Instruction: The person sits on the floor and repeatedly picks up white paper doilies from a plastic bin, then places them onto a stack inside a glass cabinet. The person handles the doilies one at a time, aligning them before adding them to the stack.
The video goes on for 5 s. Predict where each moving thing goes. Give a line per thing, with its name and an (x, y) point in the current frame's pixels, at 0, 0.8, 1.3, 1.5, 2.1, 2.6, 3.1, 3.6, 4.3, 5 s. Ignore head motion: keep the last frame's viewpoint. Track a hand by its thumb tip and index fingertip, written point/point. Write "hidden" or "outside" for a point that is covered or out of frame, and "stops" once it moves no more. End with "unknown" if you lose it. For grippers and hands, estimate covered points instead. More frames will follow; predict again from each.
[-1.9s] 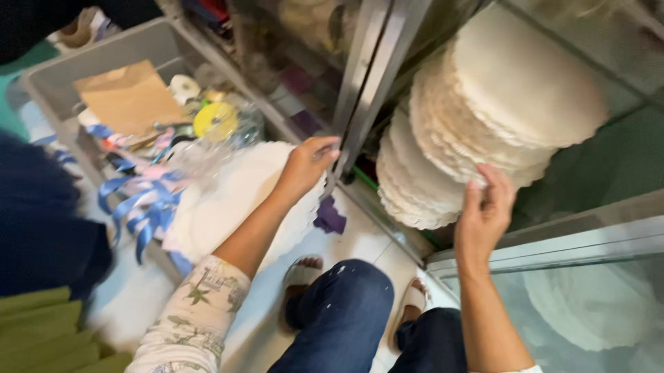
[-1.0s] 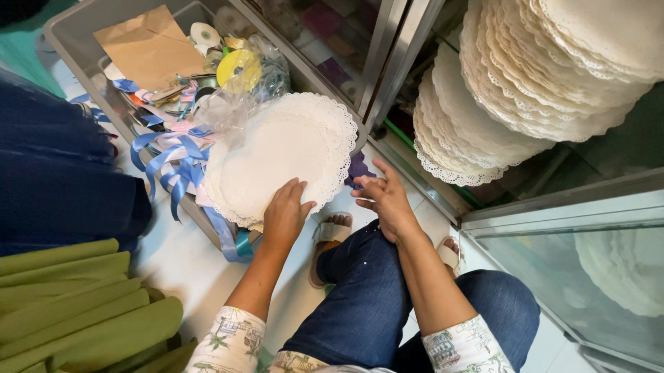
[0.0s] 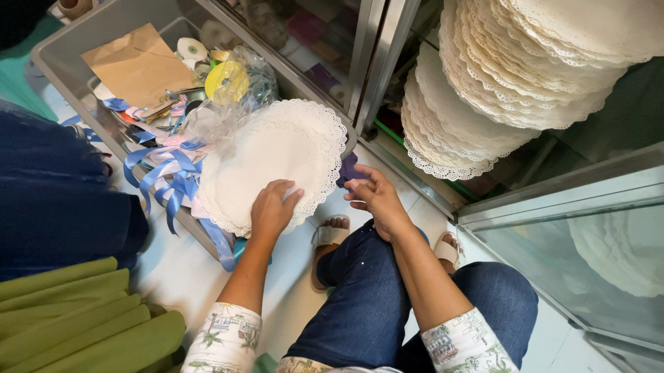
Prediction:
white lace paper doily: (288, 155) (288, 155) (290, 157) (291, 157) (317, 153) (367, 132) (529, 44) outside outside (581, 3)
left hand: (300, 192)/(293, 184) (304, 200)/(293, 187) (287, 187)/(287, 186) (278, 183)/(280, 184) (247, 135)/(250, 125) (292, 116)/(288, 106) (445, 26)/outside outside (493, 13)/outside (317, 121)/(314, 103)
right hand: (352, 183)/(355, 168) (351, 183)/(353, 170) (353, 181)/(355, 168) (354, 180)/(356, 168) (362, 171)/(376, 155) (425, 161)/(479, 119) (601, 88)/(629, 54) (663, 25)/outside (639, 20)/outside (608, 82)/(644, 51)

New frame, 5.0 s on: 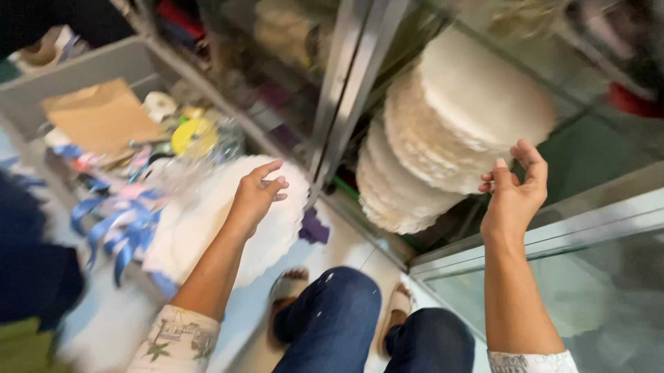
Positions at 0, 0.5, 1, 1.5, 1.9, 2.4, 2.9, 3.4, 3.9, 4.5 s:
left hand: (283, 179)/(281, 163) (247, 241)/(251, 227) (271, 249)/(265, 232) (278, 252)/(266, 234) (274, 251)/(267, 236) (268, 249)/(265, 237) (264, 245)/(263, 241) (264, 251)/(264, 243) (261, 258)/(260, 244) (260, 264)/(263, 248)
right hand: (500, 164)/(519, 145) (339, 217)/(344, 200) (319, 232)/(321, 219) (312, 238)/(311, 230) stops

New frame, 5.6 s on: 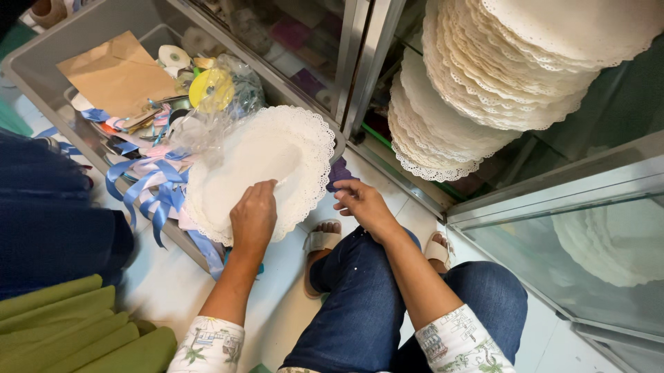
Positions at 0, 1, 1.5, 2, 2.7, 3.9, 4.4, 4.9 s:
white lace paper doily: (276, 166) (303, 143) (324, 156) (476, 66) outside outside (542, 26) (542, 26)
left hand: (266, 192)/(274, 186) (253, 143)/(245, 116) (264, 156)/(249, 129) (380, 63)/(368, 0) outside (401, 70)/(401, 38) (276, 172)/(269, 154) (296, 211)/(289, 192)
right hand: (338, 196)/(334, 186) (353, 171)/(355, 160) (368, 177)/(392, 147) (525, 111)/(539, 80) (630, 27)/(648, 6) (618, 58)/(650, 29) (449, 142)/(459, 123) (341, 190)/(338, 181)

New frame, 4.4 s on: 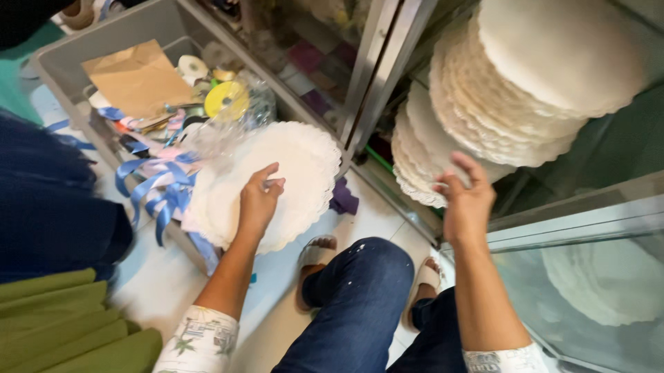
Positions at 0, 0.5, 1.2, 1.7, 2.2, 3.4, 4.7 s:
white lace paper doily: (282, 176) (282, 176) (282, 176) (282, 176) (282, 176) (282, 176) (295, 172)
left hand: (280, 184)/(275, 166) (295, 224)/(289, 204) (293, 219)/(291, 207) (292, 218)/(293, 205) (288, 213)/(301, 194) (292, 208)/(315, 192) (293, 210)/(309, 197)
right hand: (446, 171)/(456, 154) (340, 207)/(339, 198) (343, 209)/(340, 200) stops

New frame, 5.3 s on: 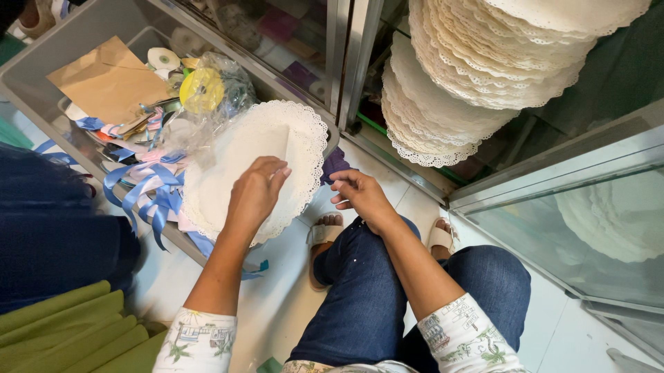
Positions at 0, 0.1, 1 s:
white lace paper doily: (268, 161) (267, 161) (316, 142)
left hand: (286, 169)/(285, 167) (290, 168)/(282, 161) (261, 130)/(256, 105)
right hand: (336, 183)/(331, 176) (337, 181)/(332, 175) (364, 164)/(380, 136)

